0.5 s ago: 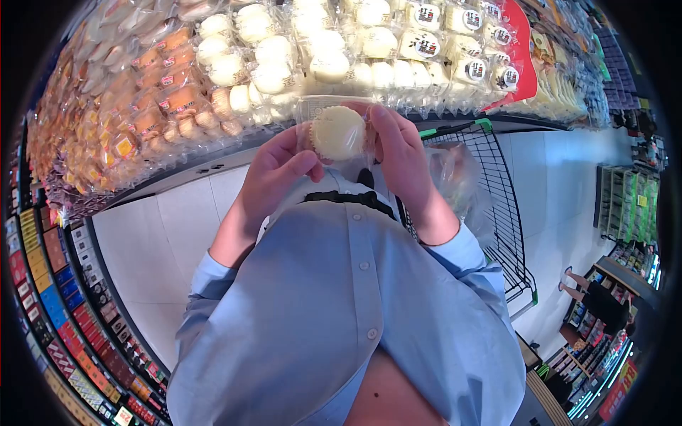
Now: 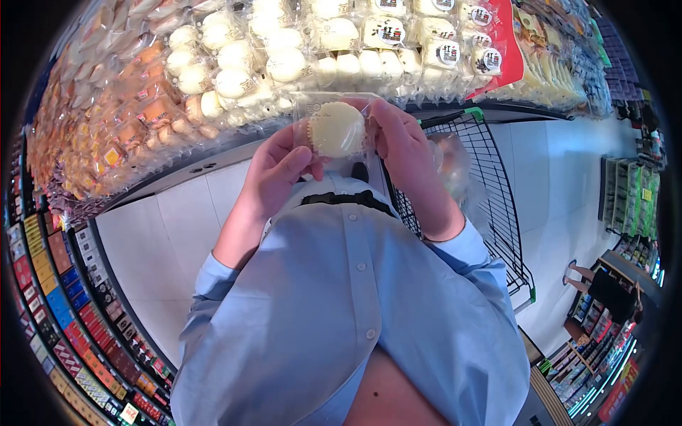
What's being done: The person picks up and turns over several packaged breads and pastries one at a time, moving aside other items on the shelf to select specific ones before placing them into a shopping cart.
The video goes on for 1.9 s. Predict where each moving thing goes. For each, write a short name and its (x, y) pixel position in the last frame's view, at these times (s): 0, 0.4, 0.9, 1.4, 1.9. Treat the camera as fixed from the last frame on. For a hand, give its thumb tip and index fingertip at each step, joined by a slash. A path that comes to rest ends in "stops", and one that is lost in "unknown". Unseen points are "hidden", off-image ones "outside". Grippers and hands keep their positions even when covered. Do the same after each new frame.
round pale bun in clear wrapper: (337, 129) (339, 107) (321, 124) (329, 125) (372, 125)
left hand: (305, 148)/(323, 129) (343, 172)/(337, 109) (298, 146)/(301, 115) (311, 143)/(321, 122) (352, 132)/(366, 113)
right hand: (378, 103)/(343, 104) (357, 115)/(341, 78) (350, 89)/(309, 100) (357, 109)/(330, 106) (401, 122)/(378, 111)

